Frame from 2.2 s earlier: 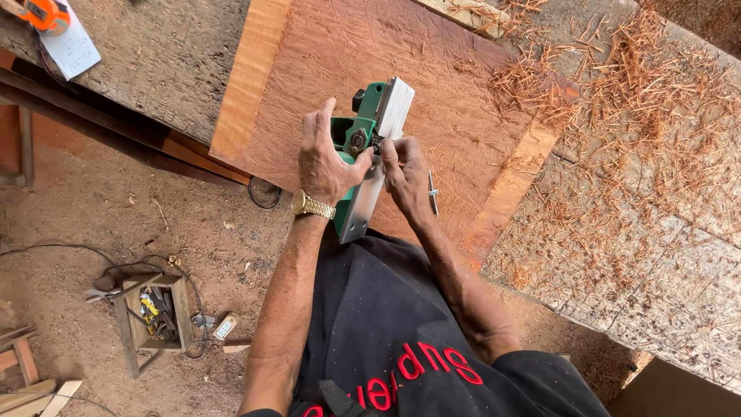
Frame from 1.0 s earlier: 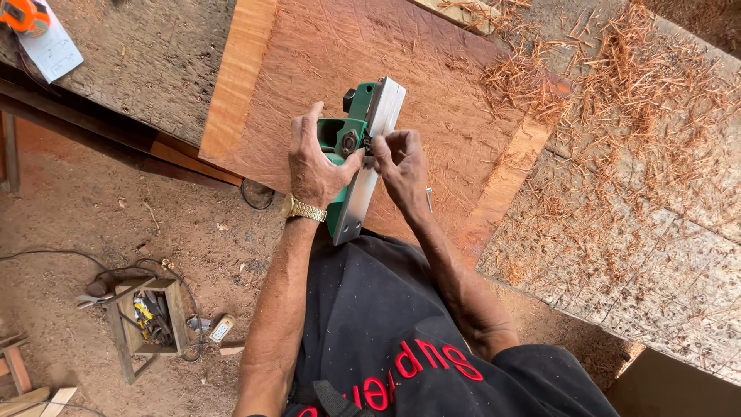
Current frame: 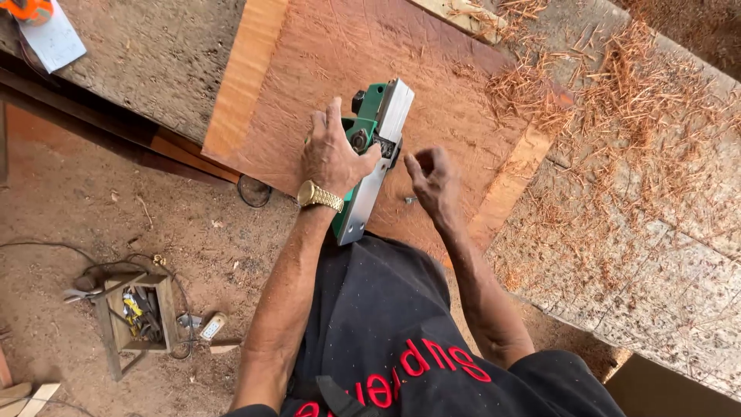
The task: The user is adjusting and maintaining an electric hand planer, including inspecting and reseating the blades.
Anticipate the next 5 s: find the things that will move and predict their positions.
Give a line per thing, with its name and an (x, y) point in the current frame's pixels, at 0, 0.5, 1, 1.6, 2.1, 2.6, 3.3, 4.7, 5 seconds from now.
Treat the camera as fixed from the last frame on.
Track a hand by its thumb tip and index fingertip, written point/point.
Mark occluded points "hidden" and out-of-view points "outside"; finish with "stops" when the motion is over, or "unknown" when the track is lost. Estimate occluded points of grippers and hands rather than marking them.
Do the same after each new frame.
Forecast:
right hand: (406, 159)/(420, 157) (384, 141)/(391, 146) (384, 144)/(392, 149) (387, 150)/(392, 148) (389, 147)/(393, 151) (384, 144)/(393, 149) (386, 148)/(393, 149) (389, 151)/(394, 153) (389, 146)/(389, 155)

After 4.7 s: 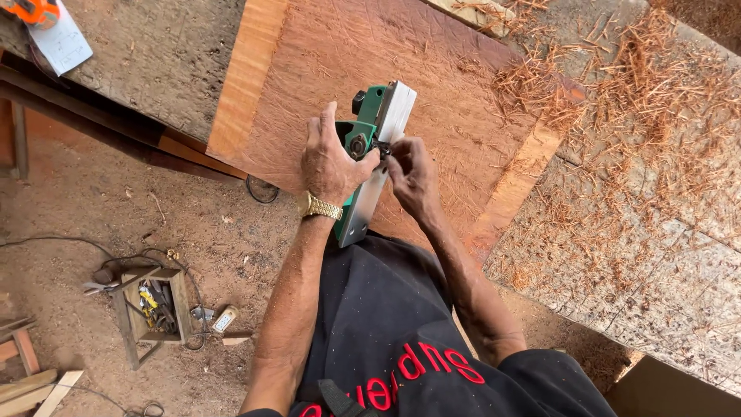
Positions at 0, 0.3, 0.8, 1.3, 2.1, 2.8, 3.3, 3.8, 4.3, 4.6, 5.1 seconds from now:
small dark bolt: hidden hidden hidden hidden (380, 147) (430, 166) hidden hidden hidden hidden hidden
right hand: (387, 153)/(393, 154) (388, 147)/(389, 156) (391, 154)/(390, 167) (394, 156)/(399, 157) (387, 153)/(397, 148) (433, 173)/(445, 168) (394, 145)/(402, 152) (393, 151)/(397, 159) (392, 151)/(398, 160) (392, 154)/(401, 156) (388, 154)/(396, 160)

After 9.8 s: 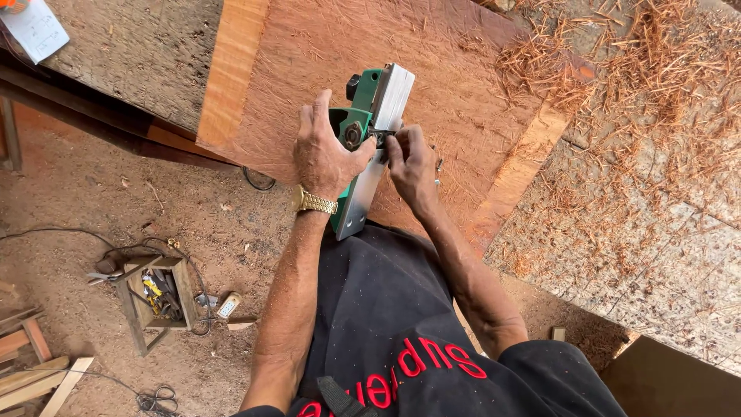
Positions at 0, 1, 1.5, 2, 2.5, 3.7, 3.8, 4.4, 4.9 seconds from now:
green electric hand planer: (364, 147) (363, 149) (360, 148) (358, 145) (355, 147) (362, 146) (363, 148) (340, 146) (283, 152)
dark three-hole blade clamp plate: hidden (380, 135) (428, 115) (448, 115) stops
silver planer blade with slotted holder: hidden hidden hidden (376, 136) (372, 135) (501, 165) (493, 165) (497, 152) (497, 152)
left hand: (371, 140)/(326, 89) (330, 108)/(306, 90) (313, 106)/(300, 89) (323, 104)/(306, 89) (322, 104)/(307, 91) (335, 107)/(314, 98) (336, 107)/(313, 97) (340, 169)/(313, 151) (257, 162)/(270, 151)
right hand: (391, 137)/(396, 146) (367, 140)/(382, 145) (379, 149)/(404, 146) (380, 143)/(380, 147) (367, 137)/(373, 140) (497, 166)/(507, 165) (495, 170)/(506, 171) (377, 174)/(384, 160) (317, 142)/(332, 111)

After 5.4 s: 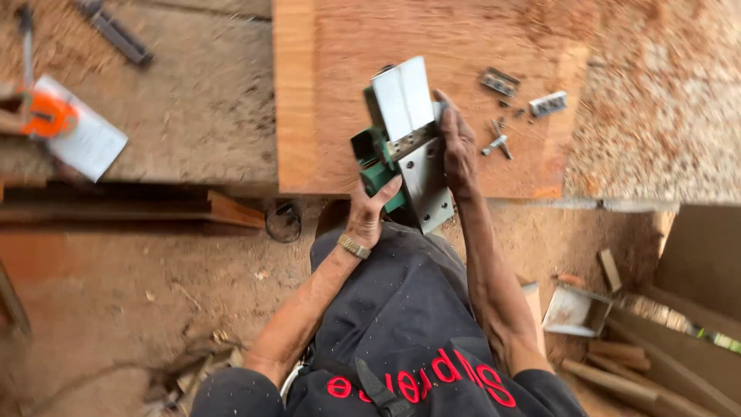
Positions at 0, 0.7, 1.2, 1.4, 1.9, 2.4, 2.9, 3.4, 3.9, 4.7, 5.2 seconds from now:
green electric hand planer: (405, 151) (401, 142) (405, 140) (411, 133) (405, 140) (407, 132) stops
metal T-handle socket wrench: (499, 141) (499, 141) (499, 141) (499, 141) (499, 141) (497, 126) (491, 139) (497, 115) (415, 82) (413, 90) (409, 90)
left hand: (396, 182)/(382, 157) (424, 186)/(410, 173) (405, 177)/(402, 107) (399, 181)/(411, 113) (399, 182)/(403, 123) (388, 181)/(396, 117) (391, 183)/(401, 123) stops
right hand: (449, 109)/(437, 92) (410, 107)/(401, 92) (424, 98)/(421, 86) (419, 103)/(414, 91) (410, 113)/(401, 93) (496, 130)/(504, 129) (487, 140)/(498, 140) (499, 118)/(494, 118) (408, 90)/(416, 94) (402, 102)/(414, 105) (403, 105)/(411, 109)

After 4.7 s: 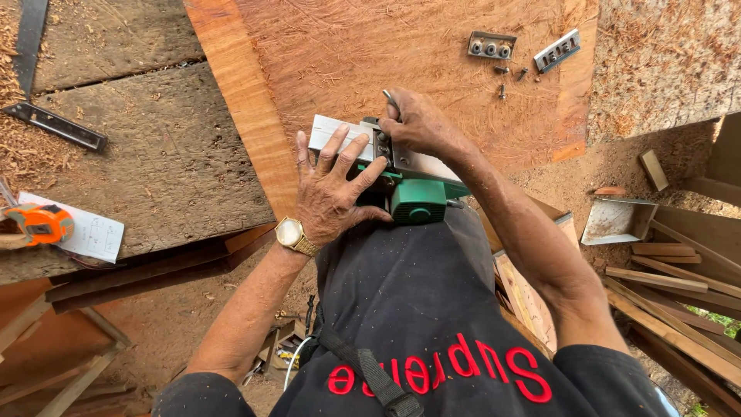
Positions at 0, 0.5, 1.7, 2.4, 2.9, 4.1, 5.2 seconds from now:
green electric hand planer: (394, 167) (399, 165) (404, 168) (395, 172) (388, 177) (418, 183) (414, 167)
metal T-handle socket wrench: (393, 107) (388, 104) (417, 92) (391, 116) (365, 126) (393, 144) (400, 116)
left hand: (391, 220)/(384, 161) (393, 221)/(385, 163) (406, 161)/(367, 139) (394, 190)/(383, 164) (385, 190)/(373, 164) (420, 176)/(373, 145) (386, 193)/(392, 140)
right hand: (385, 118)/(398, 117) (387, 118)/(396, 120) (389, 107)/(405, 113) (376, 131)/(392, 131) (368, 137)/(372, 127) (394, 149)/(391, 134) (390, 131)/(403, 124)

